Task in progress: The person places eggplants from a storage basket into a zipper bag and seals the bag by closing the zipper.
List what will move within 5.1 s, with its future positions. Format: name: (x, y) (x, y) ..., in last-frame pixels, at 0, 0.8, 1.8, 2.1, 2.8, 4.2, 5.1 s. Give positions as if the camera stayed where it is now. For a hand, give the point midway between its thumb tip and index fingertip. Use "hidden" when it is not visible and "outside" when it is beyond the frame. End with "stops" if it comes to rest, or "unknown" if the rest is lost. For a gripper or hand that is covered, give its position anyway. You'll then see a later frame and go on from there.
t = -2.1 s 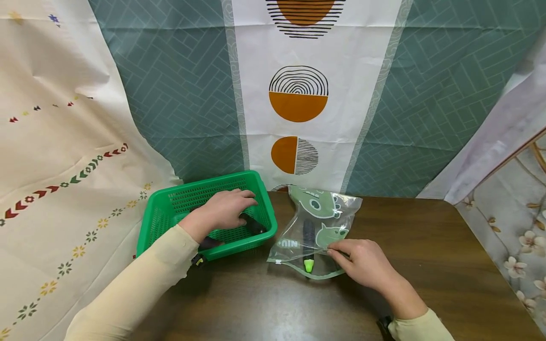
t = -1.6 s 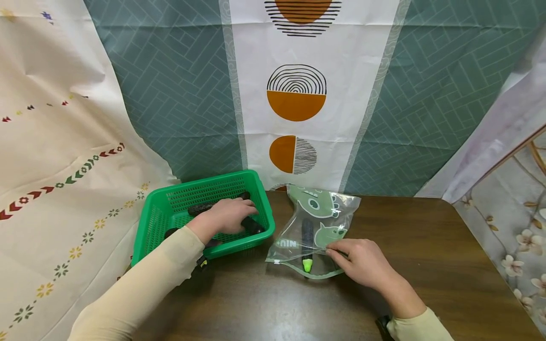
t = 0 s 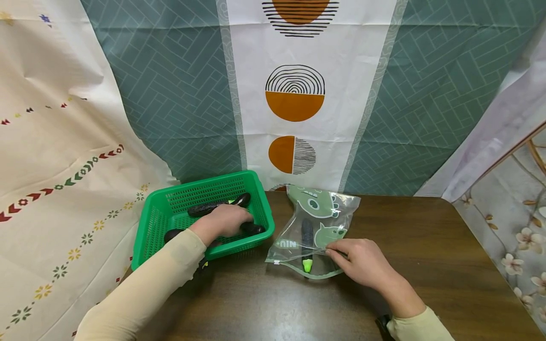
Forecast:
dark eggplant with bright green tip: (248, 228) (247, 229) (247, 223) (249, 217) (246, 206) (246, 192) (257, 202)
left hand: (240, 230) (241, 233) (239, 234) (243, 229) (245, 216) (252, 197) (260, 201)

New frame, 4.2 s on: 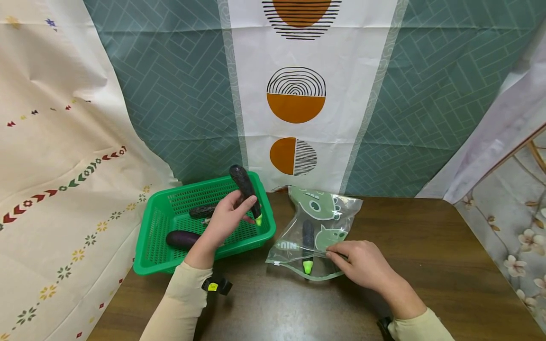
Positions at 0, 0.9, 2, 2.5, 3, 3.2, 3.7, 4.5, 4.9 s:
dark eggplant with bright green tip: (247, 193) (258, 203) (280, 226) (291, 243) (301, 260) (304, 265) (309, 275) (309, 281) (311, 283)
left hand: (253, 198) (261, 202) (283, 224) (296, 244) (305, 265) (307, 271) (306, 286) (308, 291) (311, 293)

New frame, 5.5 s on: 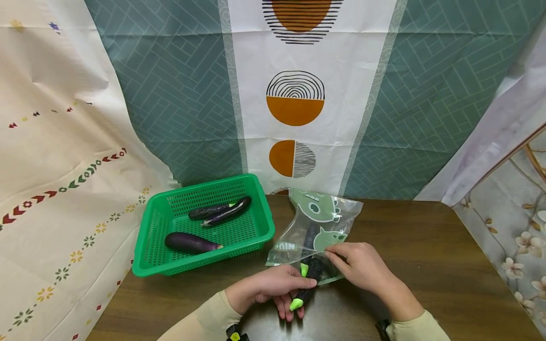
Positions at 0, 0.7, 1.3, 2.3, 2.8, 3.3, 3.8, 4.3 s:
dark eggplant with bright green tip: (311, 278) (313, 276) (315, 275) (316, 268) (317, 264) (318, 258) (316, 252) (314, 248)
left hand: (309, 295) (309, 297) (308, 298) (306, 295) (309, 292) (311, 298) (314, 291) (315, 286)

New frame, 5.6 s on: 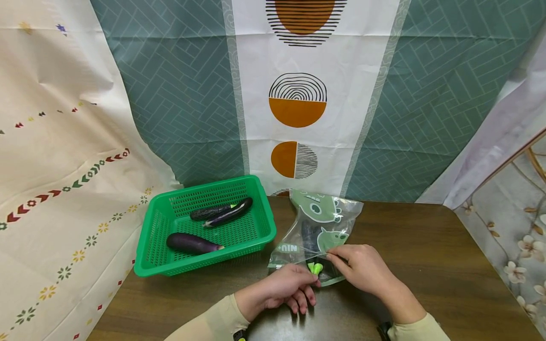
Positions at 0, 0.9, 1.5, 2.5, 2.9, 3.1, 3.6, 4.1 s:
left hand: (318, 285) (308, 268) (282, 235) (241, 205) (231, 198) (229, 198) (231, 206) (224, 215)

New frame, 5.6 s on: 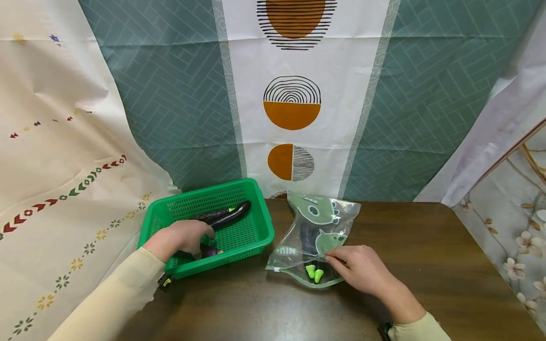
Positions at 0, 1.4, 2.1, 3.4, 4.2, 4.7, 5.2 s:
plump purple eggplant: (193, 248) (196, 248) (204, 246) (218, 227) (226, 213) (229, 210) (232, 209)
left hand: (204, 250) (194, 255) (200, 250) (220, 231) (228, 214) (229, 211) (231, 209)

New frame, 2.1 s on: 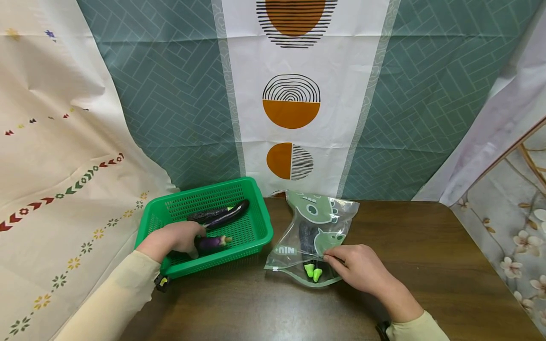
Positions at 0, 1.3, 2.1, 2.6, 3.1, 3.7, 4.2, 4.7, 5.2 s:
plump purple eggplant: (202, 245) (216, 226) (224, 212) (228, 209) (231, 208) (235, 210) (236, 211) (243, 215) (252, 223)
left hand: (199, 249) (219, 230) (226, 213) (227, 210) (230, 208) (234, 206) (234, 202) (243, 206) (253, 213)

